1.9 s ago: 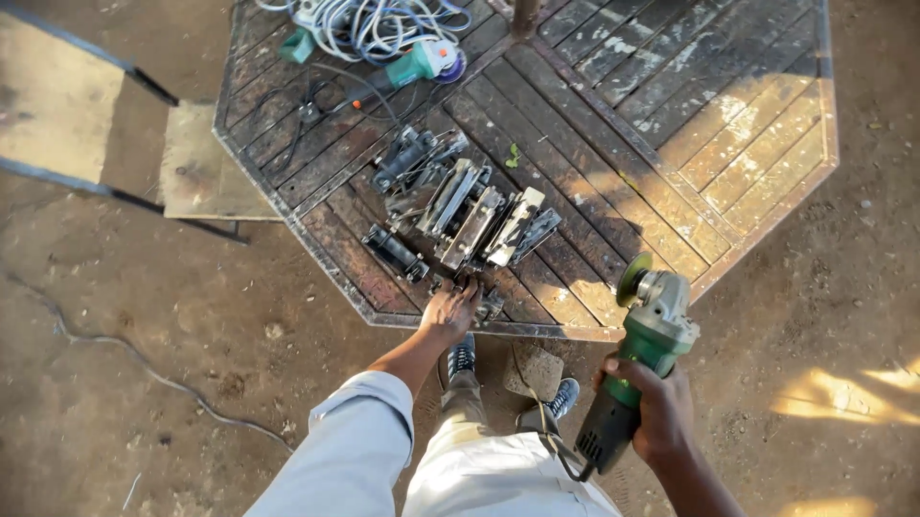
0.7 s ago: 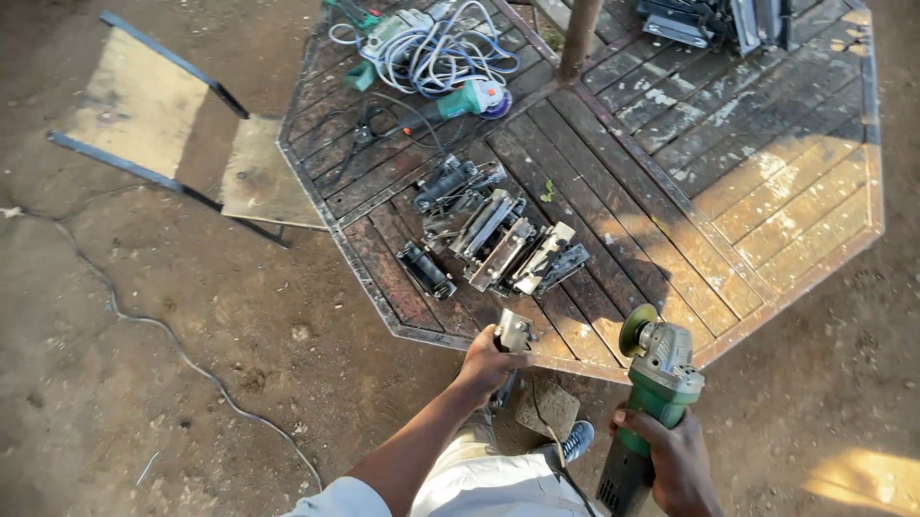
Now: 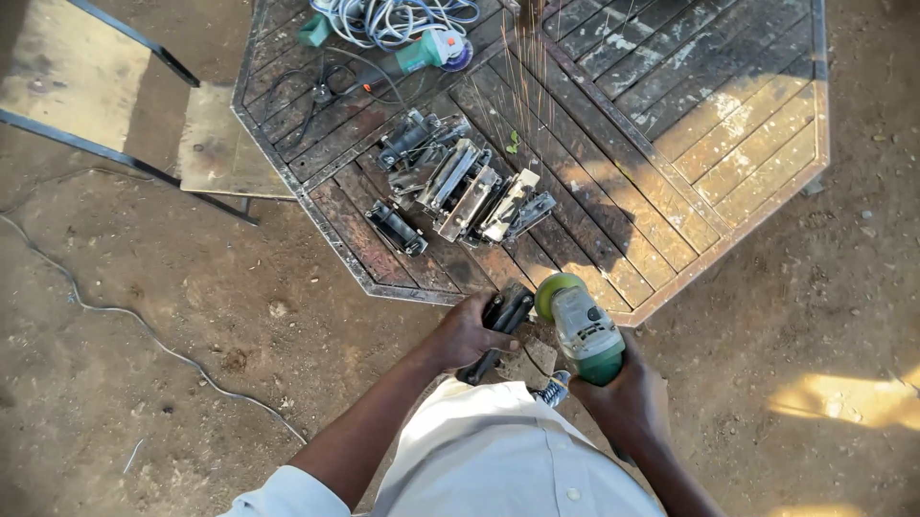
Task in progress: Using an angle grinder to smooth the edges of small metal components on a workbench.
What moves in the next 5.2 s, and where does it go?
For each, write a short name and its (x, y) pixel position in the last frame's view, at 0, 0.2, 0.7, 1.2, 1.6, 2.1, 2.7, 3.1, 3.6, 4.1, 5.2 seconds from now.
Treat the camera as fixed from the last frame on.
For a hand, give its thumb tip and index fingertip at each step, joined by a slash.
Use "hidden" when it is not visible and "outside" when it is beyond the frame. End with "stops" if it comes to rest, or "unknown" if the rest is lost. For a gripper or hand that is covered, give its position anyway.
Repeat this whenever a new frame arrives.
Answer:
green angle grinder with yellow disc: (595, 353) (607, 361) (616, 371) (611, 354) (612, 356) (625, 345) (604, 379) (632, 325) (626, 361) (607, 346) (600, 364)
dark metal bracket with bolts: (496, 330) (497, 335) (509, 320) (536, 281) (562, 256) (561, 257) (558, 241) (564, 253) (551, 237) (564, 237) (558, 204)
left hand: (521, 348)/(488, 289) (519, 349)/(490, 292) (509, 270)/(502, 271) (524, 224)/(548, 242) (553, 219)/(569, 215) (554, 203)/(577, 202) (547, 188)/(564, 187) (563, 199)/(577, 197) (546, 186)/(550, 179) (566, 190)/(558, 185) (551, 143)/(543, 140)
right hand: (576, 384)/(597, 341) (581, 392)/(608, 354) (588, 399)/(604, 369) (585, 387)/(596, 353) (586, 391)/(591, 354) (595, 382)/(602, 342) (584, 418)/(586, 381) (602, 367)/(610, 340) (600, 396)/(614, 360) (578, 379)/(596, 340) (578, 402)/(587, 366)

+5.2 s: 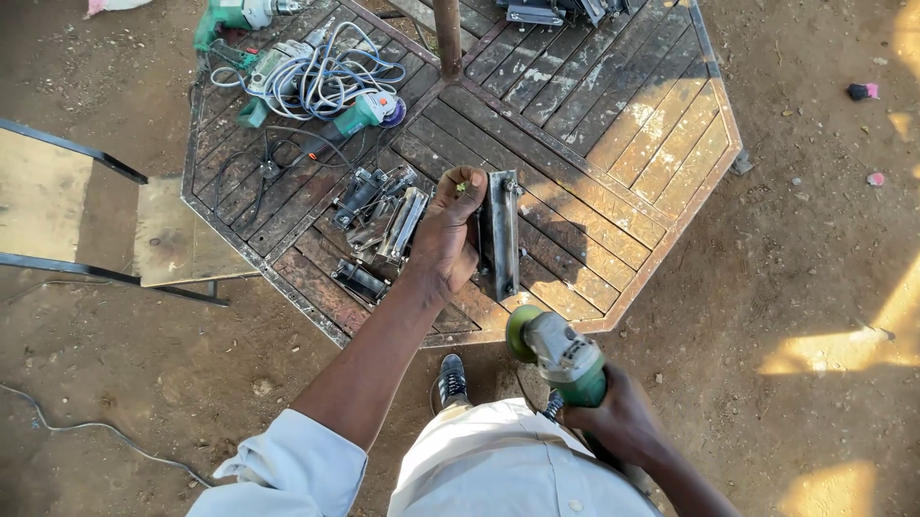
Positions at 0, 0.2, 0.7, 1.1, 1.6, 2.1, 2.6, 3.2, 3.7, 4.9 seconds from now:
green angle grinder with yellow disc: (578, 375) (588, 368) (589, 372) (586, 371) (582, 371) (588, 353) (612, 328) (597, 359) (595, 343) (567, 332)
dark metal bracket with bolts: (502, 234) (496, 237) (483, 239) (482, 242) (494, 242) (516, 292) (516, 333) (528, 259) (539, 259) (517, 248)
left hand: (481, 182)/(475, 180) (467, 181)/(468, 182) (449, 184)/(455, 188) (449, 190)/(461, 196) (456, 188)/(464, 191) (506, 247)/(510, 234) (524, 288)/(518, 283) (500, 245)/(506, 235) (515, 264)/(521, 252) (495, 262)/(496, 259)
right hand: (565, 417)/(567, 380) (571, 405)/(571, 371) (571, 411)/(575, 378) (571, 409)/(579, 368) (570, 408)/(579, 357) (572, 392)/(592, 358) (587, 363)/(616, 319) (574, 403)/(582, 373) (576, 389)/(575, 365) (544, 385)/(549, 359)

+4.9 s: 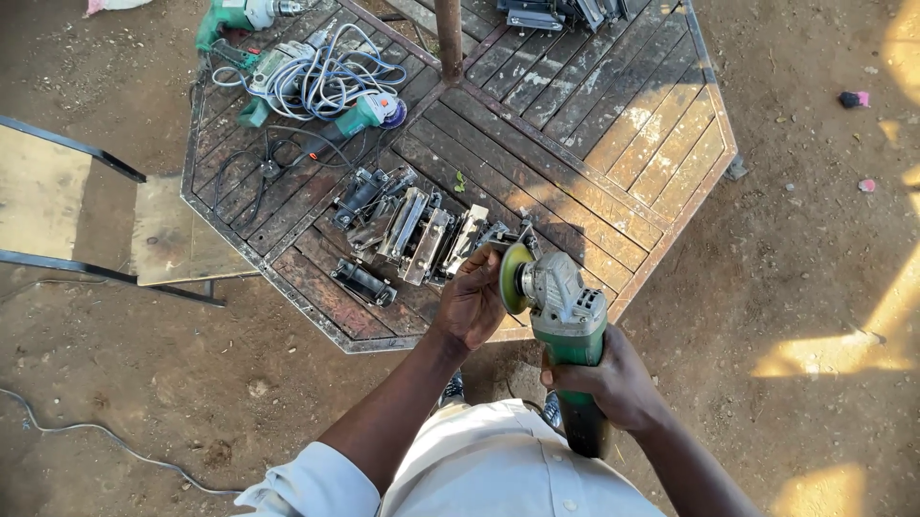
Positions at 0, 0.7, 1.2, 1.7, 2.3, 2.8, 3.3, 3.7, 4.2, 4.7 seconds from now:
green angle grinder with yellow disc: (569, 330) (589, 342) (589, 335) (581, 325) (583, 338) (585, 368) (589, 356) (580, 326) (576, 348) (579, 337)
dark metal bracket with bolts: (520, 247) (512, 255) (514, 264) (511, 279) (501, 270) (471, 248) (480, 257) (497, 267) (495, 256) (507, 261)
left hand: (499, 261)/(499, 258) (490, 241)/(498, 216) (492, 233)/(504, 223) (494, 237)/(505, 222) (474, 235)/(485, 223) (433, 220)/(434, 210) (446, 236)/(440, 232) (471, 249)/(464, 241) (474, 236)/(461, 233) (488, 237)/(475, 233)
right hand: (547, 382)/(551, 357) (571, 382)/(579, 346) (571, 374)/(572, 342) (552, 369)/(572, 332) (560, 390)/(580, 350) (572, 409)/(582, 363) (577, 398)/(586, 355) (558, 373)/(580, 334) (556, 393)/(577, 350) (556, 383)/(581, 335)

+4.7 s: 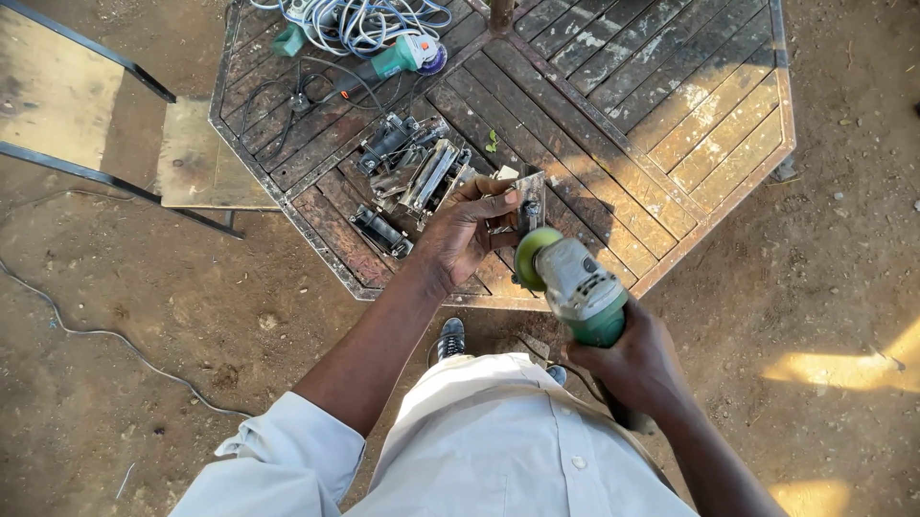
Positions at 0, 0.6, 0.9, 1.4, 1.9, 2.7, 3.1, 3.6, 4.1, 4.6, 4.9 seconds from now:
green angle grinder with yellow disc: (592, 310) (606, 321) (600, 306) (597, 299) (596, 304) (613, 283) (601, 317) (601, 337) (608, 336) (602, 313) (602, 295)
dark metal bracket with bolts: (530, 221) (511, 210) (521, 226) (526, 242) (527, 249) (539, 293) (536, 273) (529, 252) (523, 244) (532, 256) (539, 276)
left hand: (515, 194)/(501, 188) (485, 173)/(476, 178) (499, 184)/(487, 187) (506, 193)/(498, 199) (510, 200)/(502, 204) (536, 276)/(538, 245) (521, 251)/(527, 229) (533, 237)/(519, 211) (521, 228)/(499, 211) (535, 238)/(508, 231) (544, 252)/(518, 239)
right hand: (562, 352)/(594, 309) (585, 360)/(609, 326) (580, 344)/(616, 316) (580, 335)/(615, 303) (575, 341)/(612, 308) (586, 317)/(631, 291) (581, 353)/(620, 322) (584, 374)/(619, 347) (586, 375)/(619, 351) (581, 353)/(618, 320) (580, 337)/(618, 302)

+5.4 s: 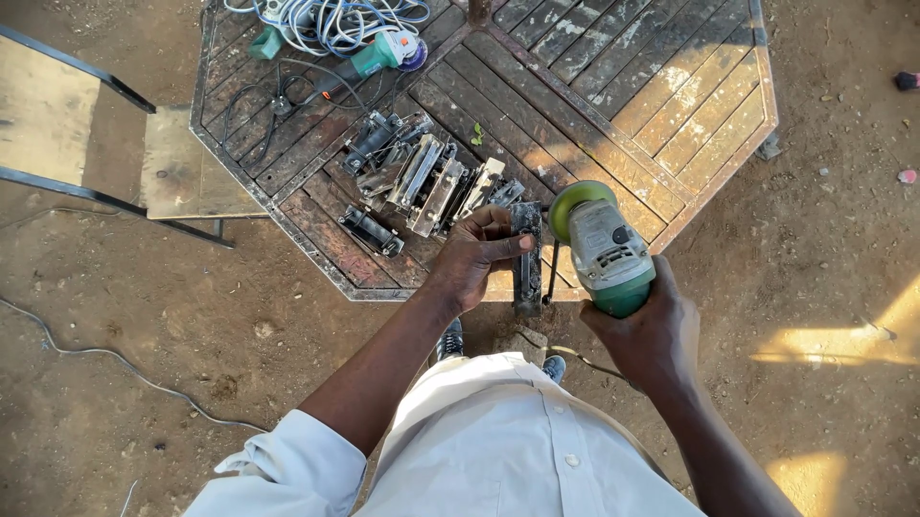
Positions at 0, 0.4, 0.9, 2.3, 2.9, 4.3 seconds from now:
green angle grinder with yellow disc: (614, 273) (611, 273) (633, 289) (643, 308) (654, 304) (598, 299)
dark metal bracket with bolts: (528, 260) (530, 266) (479, 236) (468, 203) (491, 247) (504, 234)
left hand: (535, 240)/(510, 227) (541, 249)/(518, 234) (456, 209)/(460, 212) (394, 172)/(465, 148) (487, 234)/(507, 211) (479, 211)/(488, 200)
right hand: (583, 309)/(627, 280) (588, 308)/(630, 280) (592, 319)/(636, 298) (600, 339)/(640, 315) (614, 332)/(643, 319) (576, 342)/(604, 310)

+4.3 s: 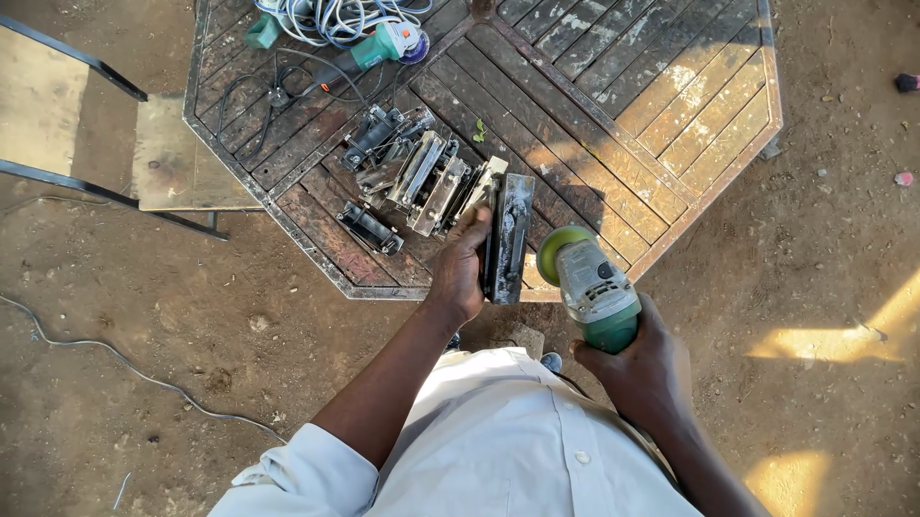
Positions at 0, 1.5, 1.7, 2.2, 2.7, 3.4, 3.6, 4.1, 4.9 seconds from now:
green angle grinder with yellow disc: (602, 307) (615, 299) (610, 299) (619, 294) (628, 296) (619, 299) (614, 304) (616, 304) (584, 329)
dark metal bracket with bolts: (507, 238) (517, 267) (517, 270) (518, 281) (525, 288) (526, 296) (522, 300) (525, 300) (519, 263)
left hand: (484, 215)/(492, 202) (493, 236)/(498, 224) (502, 236)/(508, 223) (513, 247)/(523, 234) (523, 252)/(533, 237) (522, 261)/(532, 249) (520, 262)/(531, 251) (525, 265)/(539, 252) (499, 234)/(506, 220)
right hand: (580, 350)/(608, 318) (586, 336)/(628, 305) (582, 337)/(622, 306) (589, 328)/(633, 299) (591, 330)/(637, 308) (591, 336)/(636, 311) (589, 338)/(632, 311) (592, 338)/(636, 313) (560, 369)/(598, 334)

